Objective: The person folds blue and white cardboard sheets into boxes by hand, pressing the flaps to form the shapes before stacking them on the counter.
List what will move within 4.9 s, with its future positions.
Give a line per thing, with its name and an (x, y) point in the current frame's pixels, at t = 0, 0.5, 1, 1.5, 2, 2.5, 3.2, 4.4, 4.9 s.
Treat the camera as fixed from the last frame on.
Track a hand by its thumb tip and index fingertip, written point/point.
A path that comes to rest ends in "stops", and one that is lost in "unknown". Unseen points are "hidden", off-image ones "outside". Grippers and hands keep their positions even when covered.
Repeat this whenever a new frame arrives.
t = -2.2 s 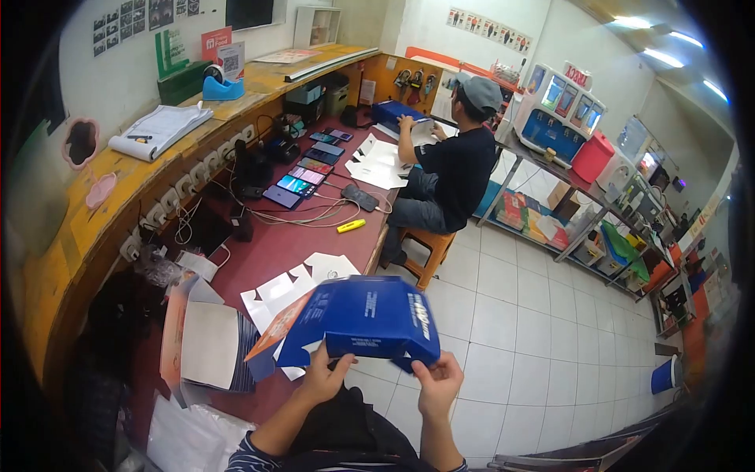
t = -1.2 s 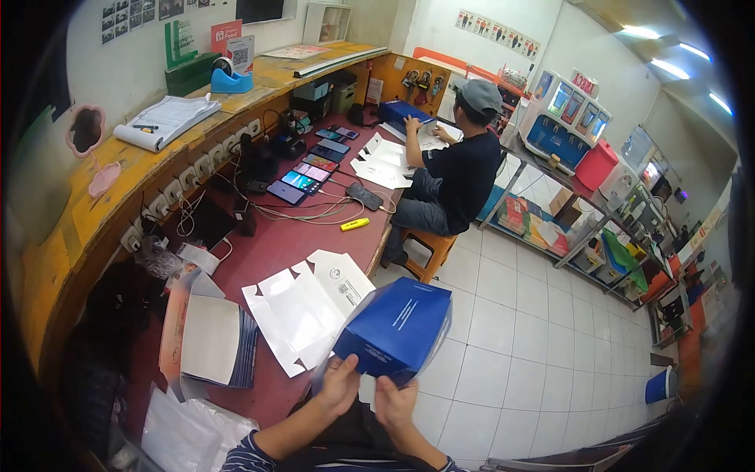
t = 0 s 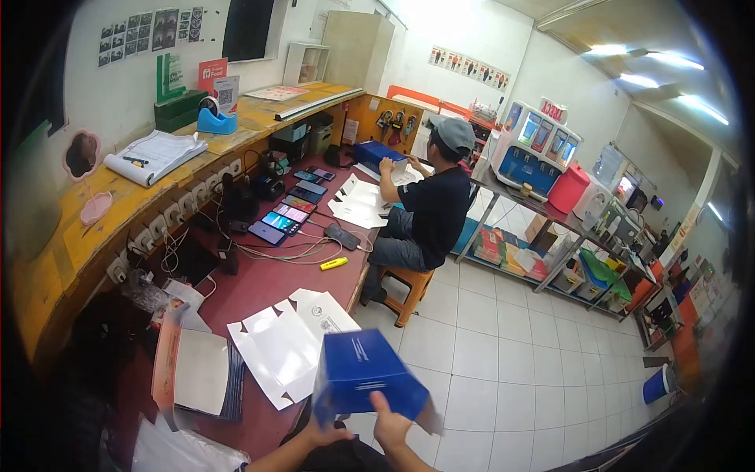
blue, white and orange cardboard box: (369, 375) (352, 354) (355, 359) (348, 358) (343, 379) (198, 379) (180, 370) (179, 371) (182, 364)
left hand: (337, 393)/(347, 391) (342, 383)/(341, 380) (311, 374)/(322, 376) (326, 383)/(325, 386) (314, 404)/(292, 382) (232, 428)/(216, 413) (202, 428)/(201, 424) (195, 418)/(176, 408) (215, 410)/(184, 405)
right hand: (374, 394)/(391, 378) (371, 382)/(383, 367) (369, 375)/(383, 364) (365, 381)/(381, 362) (324, 390)/(326, 375) (228, 435)/(229, 427) (205, 416)/(207, 414) (172, 372)/(186, 369) (186, 328)/(198, 329)

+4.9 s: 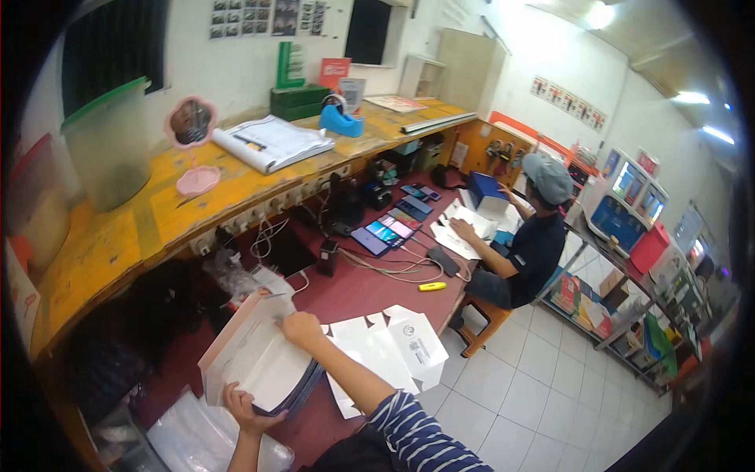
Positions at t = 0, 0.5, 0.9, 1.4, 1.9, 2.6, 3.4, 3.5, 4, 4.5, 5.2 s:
blue, white and orange cardboard box: (383, 356) (380, 352) (377, 351) (429, 350) (451, 399) (473, 393) (437, 425) (436, 425) (486, 417) (455, 386) (467, 406)
left hand: (286, 410)/(253, 399) (385, 420)/(380, 401) (386, 395)/(379, 387) (430, 390)/(429, 378) (461, 427)/(458, 412) (452, 399)/(468, 388) (405, 393)/(414, 393) (401, 397)/(409, 392) (436, 437)/(444, 442) (438, 419)/(436, 413) (431, 423)/(436, 420)
right hand: (278, 324)/(289, 326) (405, 375)/(394, 376) (429, 426)/(417, 426) (463, 412)/(456, 410) (483, 424)/(490, 429) (497, 424)/(504, 417) (502, 429)/(488, 422) (505, 426)/(491, 422) (496, 428)/(506, 417) (515, 421)/(512, 412) (470, 432)/(489, 417)

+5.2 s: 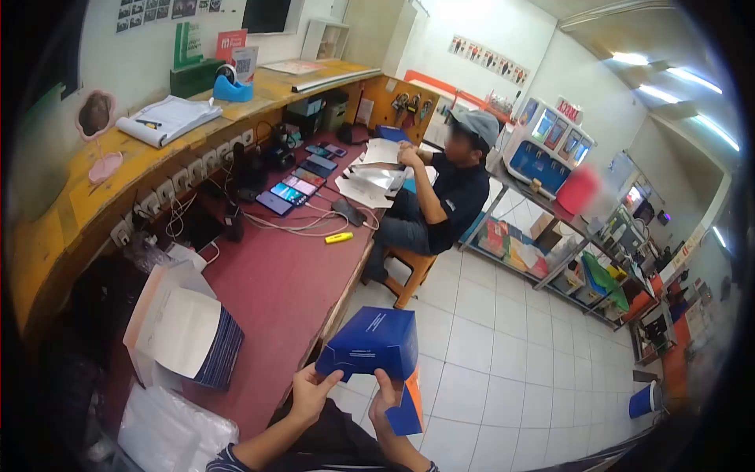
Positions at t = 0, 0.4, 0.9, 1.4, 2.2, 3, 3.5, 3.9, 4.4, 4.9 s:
blue, white and orange cardboard box: (375, 348) (382, 367) (267, 313) (194, 320) (202, 334) (215, 332) (205, 343) (209, 342) (208, 336) (205, 286)
stack of nested cardboard boxes: (192, 336) (192, 336) (192, 336) (192, 336) (192, 336) (192, 336) (196, 344) (205, 344) (210, 338) (212, 293)
left hand: (332, 366)/(338, 363) (338, 386)/(326, 379) (231, 387)/(221, 368) (188, 388)/(186, 385) (194, 396)/(191, 391) (191, 392)/(185, 382) (214, 382)/(195, 373) (228, 382)/(214, 385) (229, 372)/(206, 368) (228, 324)/(207, 315)
right hand: (374, 373)/(394, 355) (355, 372)/(366, 359) (254, 389)/(250, 381) (181, 374)/(186, 366) (190, 380)/(190, 376) (182, 380)/(185, 377) (184, 300)/(188, 281) (209, 294)/(213, 286) (350, 412)/(356, 411) (359, 452)/(359, 447)

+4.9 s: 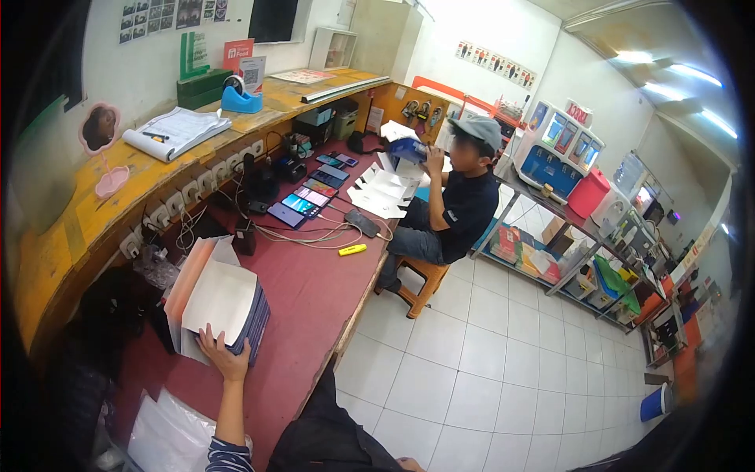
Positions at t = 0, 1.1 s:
blue, white and orange cardboard box: (217, 301) (192, 305)
stack of nested cardboard boxes: (224, 308) (208, 314)
left hand: (242, 341)/(221, 333) (376, 397)/(368, 376)
right hand: (372, 462)/(372, 458) (413, 438)/(410, 441)

